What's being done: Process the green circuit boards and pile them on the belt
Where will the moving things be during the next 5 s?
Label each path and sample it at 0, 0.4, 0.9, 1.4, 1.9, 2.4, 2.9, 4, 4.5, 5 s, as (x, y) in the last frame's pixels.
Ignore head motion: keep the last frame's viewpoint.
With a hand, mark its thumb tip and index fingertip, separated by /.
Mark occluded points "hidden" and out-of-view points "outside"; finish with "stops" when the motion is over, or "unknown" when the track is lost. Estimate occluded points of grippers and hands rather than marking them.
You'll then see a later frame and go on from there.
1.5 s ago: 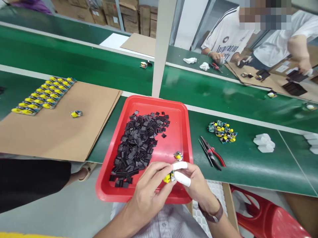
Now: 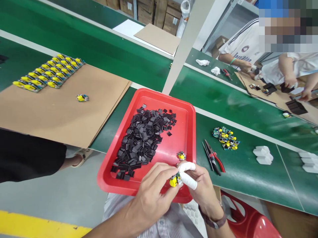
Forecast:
green circuit board with yellow transformer: (175, 180) (174, 178) (176, 182) (177, 187) (176, 187) (175, 183) (175, 186) hidden hidden (155, 177)
left hand: (175, 182)/(182, 172) (177, 182)/(180, 171) (177, 185)/(182, 176) (178, 190)/(186, 180) (177, 188)/(185, 179) (176, 183)/(183, 174) (173, 186)/(184, 176) (168, 179)/(177, 181) (166, 180)/(173, 180) (158, 170)/(165, 173)
right hand: (179, 178)/(179, 171) (179, 175)/(177, 170) (180, 179)/(181, 176) (181, 184)/(181, 179) (182, 181)/(179, 177) (180, 181)/(180, 171) (178, 179)/(178, 175) (178, 182)/(179, 179) (173, 185)/(177, 182) (181, 181)/(185, 180)

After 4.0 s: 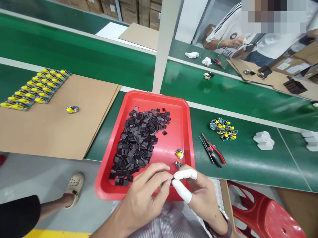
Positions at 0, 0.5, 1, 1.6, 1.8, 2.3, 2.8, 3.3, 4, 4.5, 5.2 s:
green circuit board with yellow transformer: hidden hidden (149, 181) (161, 187) (161, 188) (160, 180) (159, 173) (162, 175) (169, 178) (171, 186) (172, 187)
small black plastic piece: (172, 180) (174, 180) (175, 179) (172, 183) (170, 184) (170, 185) (170, 179) (167, 172) hidden hidden hidden
left hand: (164, 181)/(173, 182) (163, 182)/(170, 181) (152, 174)/(158, 175) (165, 184)/(172, 184) (162, 185)/(171, 185) (162, 186)/(169, 187) (159, 181)/(164, 161) (161, 181)/(166, 168) (168, 183)/(174, 171) (173, 188)/(178, 176) (173, 189)/(179, 178)
right hand: (175, 182)/(175, 179) (170, 186)/(173, 183) (177, 181)/(181, 179) (174, 187)/(175, 182) (171, 189)/(173, 182) (174, 189)/(173, 186) (172, 179)/(173, 176) (166, 180)/(169, 175) (174, 179)/(173, 174) (176, 183)/(176, 179) (176, 184)/(176, 180)

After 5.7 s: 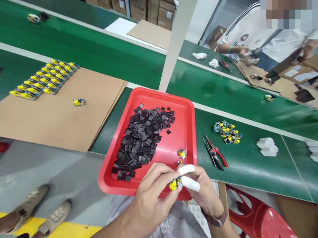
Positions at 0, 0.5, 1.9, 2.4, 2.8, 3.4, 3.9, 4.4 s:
right hand: (181, 183)/(179, 173) (179, 180)/(179, 176) (176, 177)/(174, 172) (175, 177)/(174, 171) (176, 177)/(175, 170) (174, 180)/(175, 173) (177, 178)/(175, 173) (176, 179)/(172, 174)

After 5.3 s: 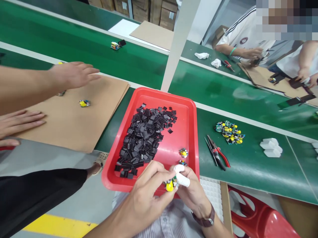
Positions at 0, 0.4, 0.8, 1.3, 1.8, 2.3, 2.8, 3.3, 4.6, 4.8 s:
green circuit board with yellow transformer: (171, 184) (171, 184) (171, 183) (170, 184) (171, 183) (172, 185) (166, 180) (156, 177) (161, 173) (161, 173)
small black plastic piece: hidden hidden hidden hidden hidden hidden hidden (171, 179) (176, 181) (176, 183)
left hand: (170, 187)/(180, 176) (170, 186)/(180, 174) (170, 187)/(180, 174) (169, 189)/(178, 175) (170, 187)/(179, 172) (170, 190)/(180, 175) (167, 185)/(172, 171) (161, 178)/(170, 174) (167, 179)/(175, 177) (168, 181)/(174, 181)
right hand: (175, 176)/(173, 173) (175, 177)/(174, 169) (174, 176)/(172, 172) (174, 179)/(170, 172) (175, 177)/(173, 174) (175, 178)/(173, 179) (173, 177)/(174, 172) (171, 181)/(174, 173) (179, 181)/(181, 180) (177, 183)/(181, 182)

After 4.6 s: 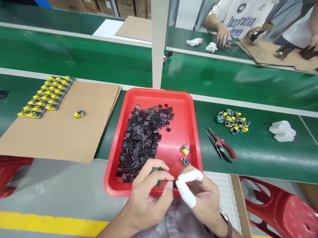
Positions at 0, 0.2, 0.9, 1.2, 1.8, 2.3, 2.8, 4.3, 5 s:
green circuit board with yellow transformer: (158, 177) (159, 177) (152, 175) (153, 169) (163, 177) (166, 179) (169, 184) (169, 187) (167, 184)
small black plastic piece: (175, 184) (175, 186) (173, 180) (175, 175) (170, 176) (171, 177) hidden hidden hidden
left hand: (166, 183)/(173, 180) (166, 184)/(172, 185) (164, 177)/(169, 178) (154, 175)/(161, 161) (162, 182)/(168, 168) (163, 183)/(169, 173) (169, 188)/(177, 175) (166, 192)/(175, 172) (166, 188)/(174, 171)
right hand: (178, 183)/(180, 183) (177, 186)/(179, 185) (177, 181)/(177, 177) (177, 176)/(178, 170) (173, 177)/(172, 176) (175, 178)/(175, 178) (175, 182)/(175, 175) (172, 180)/(171, 177) (172, 180)/(172, 173)

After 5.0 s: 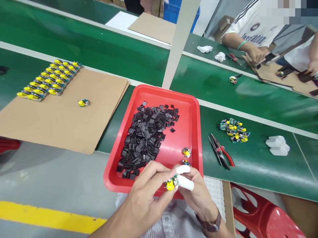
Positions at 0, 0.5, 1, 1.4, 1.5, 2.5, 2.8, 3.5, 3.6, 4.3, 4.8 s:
left hand: (170, 187)/(181, 171) (168, 187)/(180, 168) (168, 185)/(180, 170) (168, 187)/(179, 171) (168, 186)/(179, 172) (170, 189)/(179, 178) (171, 192)/(181, 182) (172, 192)/(182, 182) (172, 192)/(181, 182) (173, 191)/(181, 179) (172, 190)/(180, 179)
right hand: (177, 179)/(176, 173) (175, 179)/(175, 162) (174, 178)/(173, 162) (174, 178)/(172, 163) (174, 178)/(172, 163) (178, 183)/(178, 177) (178, 183)/(177, 177) (179, 185)/(178, 179) (178, 188)/(178, 179) (180, 181)/(179, 177) (177, 180)/(177, 176)

